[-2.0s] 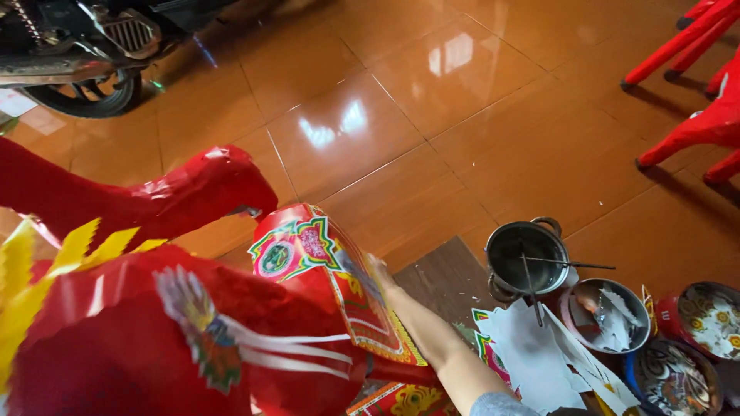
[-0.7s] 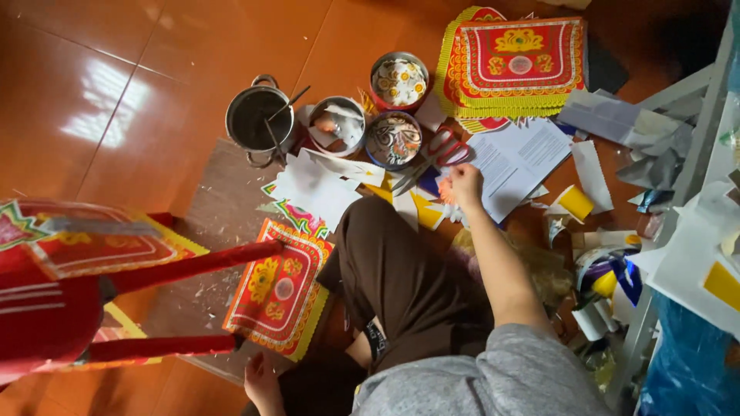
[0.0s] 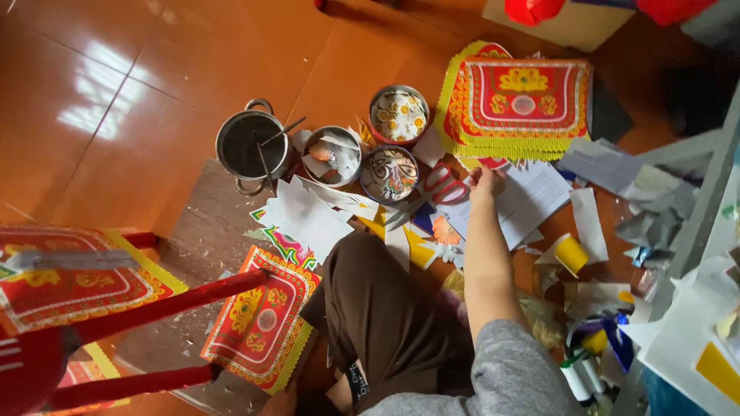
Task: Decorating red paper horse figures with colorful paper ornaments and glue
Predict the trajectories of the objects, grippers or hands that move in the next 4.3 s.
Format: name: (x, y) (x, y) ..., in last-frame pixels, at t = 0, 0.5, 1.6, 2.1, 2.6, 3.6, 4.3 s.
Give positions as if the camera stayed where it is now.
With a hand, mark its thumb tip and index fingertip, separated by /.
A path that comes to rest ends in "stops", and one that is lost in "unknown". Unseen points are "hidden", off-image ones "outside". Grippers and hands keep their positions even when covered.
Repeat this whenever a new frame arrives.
red and yellow fringed paper ornament with white back: (261, 320) (270, 312) (273, 294) (264, 306) (259, 303) (280, 339) (288, 325)
left hand: (299, 382)/(296, 380) (271, 370)/(263, 379) (259, 360)/(260, 360) (252, 380)/(247, 368) (264, 367)/(252, 361) (231, 405)/(223, 390) (234, 389)/(217, 383)
right hand: (480, 166)/(485, 165) (423, 191)/(424, 189) (295, 353)/(282, 350) (268, 351)/(259, 345) (255, 359)/(237, 355) (281, 368)/(277, 359) (257, 329)/(252, 324)

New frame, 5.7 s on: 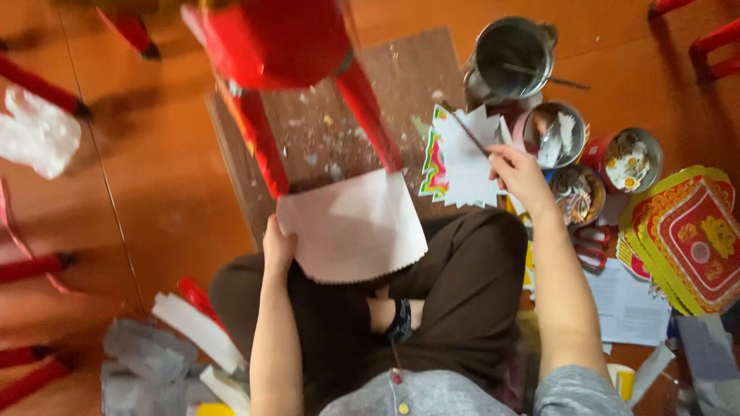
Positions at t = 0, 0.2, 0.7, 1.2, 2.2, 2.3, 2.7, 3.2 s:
thin glue brush: (468, 132) (456, 204) (432, 193) (326, 213) (420, 201) (431, 199) (439, 218) (512, 135)
left hand: (293, 236)/(283, 213) (292, 239)/(277, 218) (287, 252)/(273, 225) (288, 246)/(271, 233) (296, 245)/(290, 227) stops
right hand: (493, 158)/(486, 151) (480, 206)/(474, 204) (446, 198)/(444, 197) (356, 222)/(351, 220) (422, 237)/(418, 234) (446, 210)/(441, 205) (466, 206)/(461, 208) (500, 159)/(494, 151)

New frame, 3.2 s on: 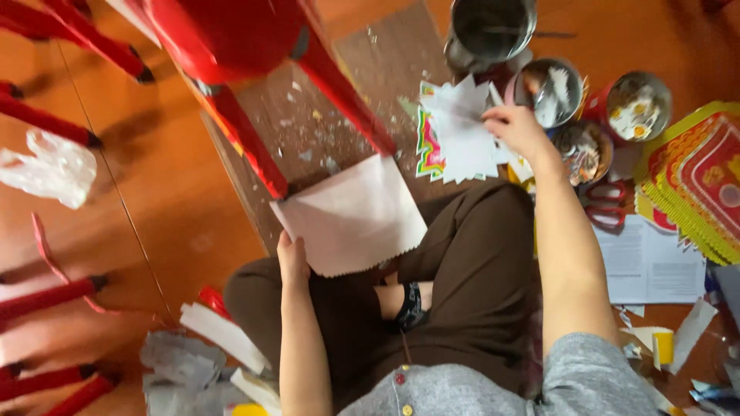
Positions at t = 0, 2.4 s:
red and yellow fringed paper ornament with white back: (349, 217) (354, 235)
thin glue brush: (497, 102) (387, 333)
right hand: (488, 128)/(481, 121) outside

